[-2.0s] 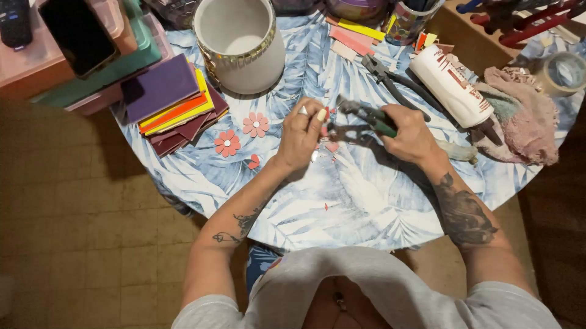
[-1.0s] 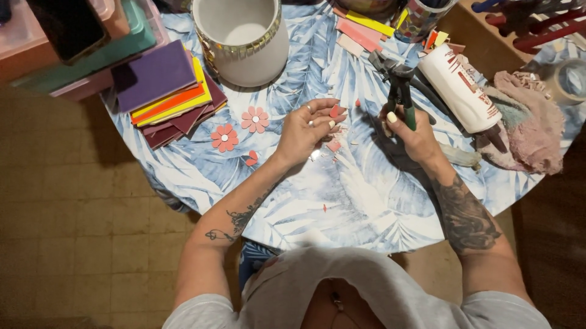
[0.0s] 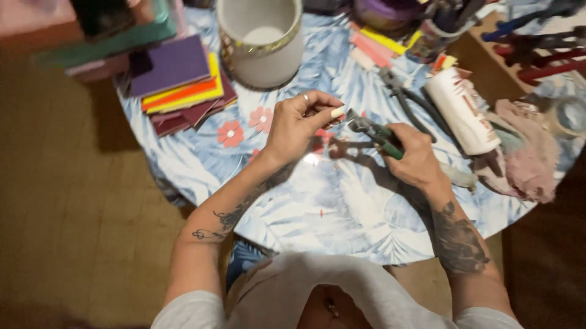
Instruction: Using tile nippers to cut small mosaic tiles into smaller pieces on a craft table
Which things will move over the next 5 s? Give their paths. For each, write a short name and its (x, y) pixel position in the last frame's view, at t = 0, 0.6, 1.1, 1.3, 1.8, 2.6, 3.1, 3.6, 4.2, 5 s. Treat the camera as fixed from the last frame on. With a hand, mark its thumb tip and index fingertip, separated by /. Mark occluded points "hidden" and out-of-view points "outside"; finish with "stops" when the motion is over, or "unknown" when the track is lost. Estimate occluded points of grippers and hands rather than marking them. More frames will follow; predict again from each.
small coral-red tile piece: (342, 116) (353, 109) (352, 113) (352, 114) (352, 116) (350, 117) (350, 117) (350, 119) (349, 121) (346, 123)
left hand: (337, 111)/(340, 104) (350, 104)/(352, 99) (348, 109)/(352, 103) (347, 109)/(350, 103) (347, 112)/(350, 108) (346, 114)/(350, 110) (346, 113)/(348, 108) (346, 115)/(348, 110) stops
right hand: (377, 146)/(381, 128) (382, 138)/(389, 124) (387, 139)/(388, 127) (388, 141)/(389, 127) (386, 144)/(388, 131) (386, 144)/(387, 135) (390, 143)/(390, 134) (386, 143)/(389, 127) stops

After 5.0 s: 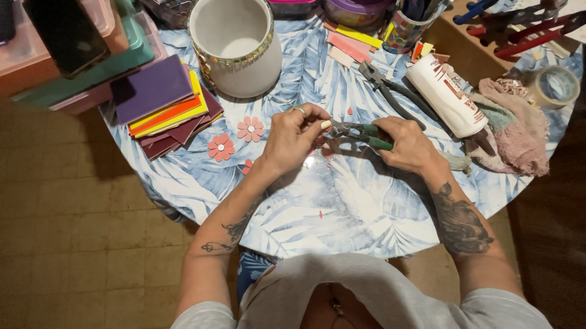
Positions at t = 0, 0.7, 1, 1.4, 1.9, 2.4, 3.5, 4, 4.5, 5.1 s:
green-handled tile nippers: (363, 133) (363, 135) (376, 120) (386, 98) (384, 98) (364, 125) (364, 126) (365, 126) (366, 127) (387, 112)
small coral-red tile piece: (329, 128) (328, 128) (324, 119) (329, 115) (331, 119) (328, 117) (334, 118) (335, 119) (335, 120) (258, 148)
left hand: (325, 124)/(327, 119) (324, 125)/(326, 120) (321, 116)/(324, 108) (325, 118)/(327, 107) (327, 125)/(330, 113) (325, 120)/(326, 110) (328, 123)/(331, 116) (328, 124)/(331, 116) (329, 125)/(332, 116) (248, 152)/(251, 149)
right hand: (373, 143)/(371, 128) (372, 142)/(374, 137) (377, 133)/(377, 127) (380, 121)/(383, 131) (377, 121)/(381, 132) (378, 135)/(376, 121) (374, 137)/(374, 121) (375, 135)/(375, 124) (377, 134)/(376, 127) (381, 134)/(380, 123)

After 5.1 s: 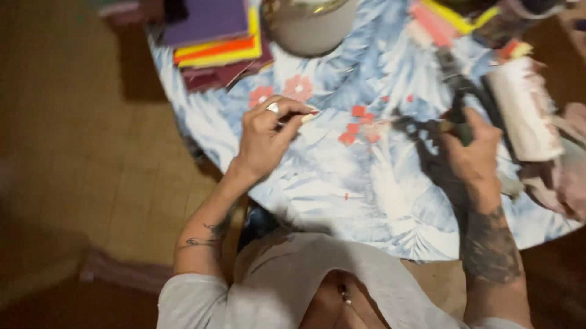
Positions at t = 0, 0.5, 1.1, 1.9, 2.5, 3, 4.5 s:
green-handled tile nippers: (460, 111) (464, 101) (463, 106) (459, 106) (465, 99) (463, 99) (420, 121)
small coral-red tile piece: (314, 112) (289, 153) (285, 147) (287, 137) stops
small coral-red square tile: (358, 111) (358, 111) (358, 111) (358, 111) (358, 111) (362, 113) (392, 99)
left hand: (305, 114)/(310, 111) (283, 152)/(286, 149) (280, 149)/(273, 145) (291, 155)/(283, 153) (373, 225)/(408, 198) (356, 116)/(371, 105) (394, 98)/(396, 89)
right hand: (444, 133)/(446, 121) (436, 124)/(430, 128) (436, 129)/(432, 127) (435, 127)/(429, 126) (446, 122)/(442, 141) (443, 123)/(440, 139) (432, 139)/(438, 116)

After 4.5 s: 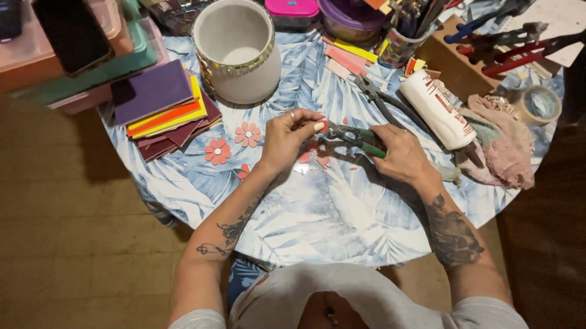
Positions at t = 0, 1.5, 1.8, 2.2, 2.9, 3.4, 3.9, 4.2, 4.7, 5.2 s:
left hand: (322, 125)/(322, 117) (324, 129)/(324, 122) (323, 130)/(324, 122) (324, 131)/(324, 123) (323, 132)/(324, 126) (324, 134)/(326, 129) (322, 131)/(325, 126) stops
right hand: (370, 150)/(369, 130) (370, 147)/(369, 133) (370, 148)/(368, 132) (367, 147)/(370, 136) (366, 149)/(367, 132) (368, 146)/(372, 142) (368, 147)/(368, 136) (370, 148)/(374, 144) (367, 147)/(367, 134) (367, 147)/(367, 132)

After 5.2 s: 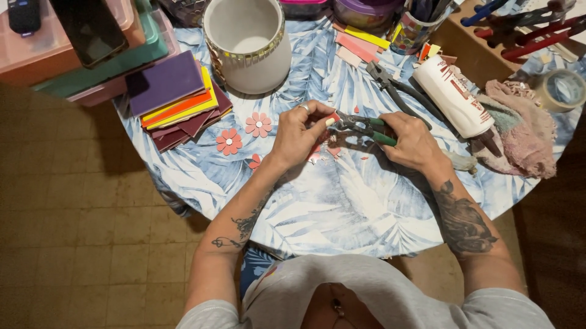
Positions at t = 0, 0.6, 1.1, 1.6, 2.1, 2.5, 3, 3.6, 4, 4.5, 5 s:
left hand: (333, 121)/(334, 112) (332, 124)/(335, 117) (330, 120)/(335, 113) (327, 121)/(330, 110) (330, 126)/(333, 122) (330, 130)/(333, 124) (333, 120)/(332, 113) (331, 119)/(331, 112) (333, 120)/(335, 113) stops
right hand: (379, 136)/(378, 121) (381, 133)/(386, 132) (378, 137)/(378, 122) (378, 135)/(384, 130) (377, 138)/(378, 121) (378, 137)/(380, 127) (380, 134)/(387, 133) (379, 135)/(379, 122) (379, 136)/(381, 121) (380, 134)/(387, 134) (380, 137)/(379, 123)

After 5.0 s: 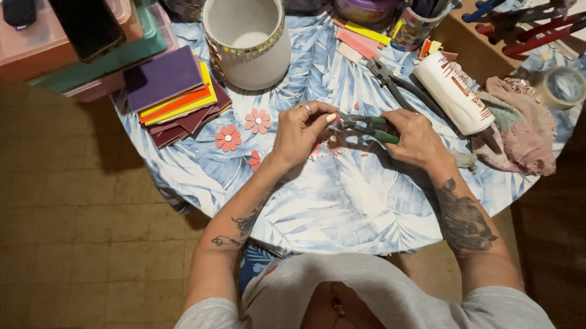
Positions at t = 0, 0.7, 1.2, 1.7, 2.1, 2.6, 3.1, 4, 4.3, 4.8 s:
left hand: (332, 119)/(335, 113) (331, 119)/(337, 115) (332, 122)/(333, 116) (328, 120)/(332, 117) (329, 114)/(330, 119) (334, 119)/(328, 125) (334, 118)/(329, 127) stops

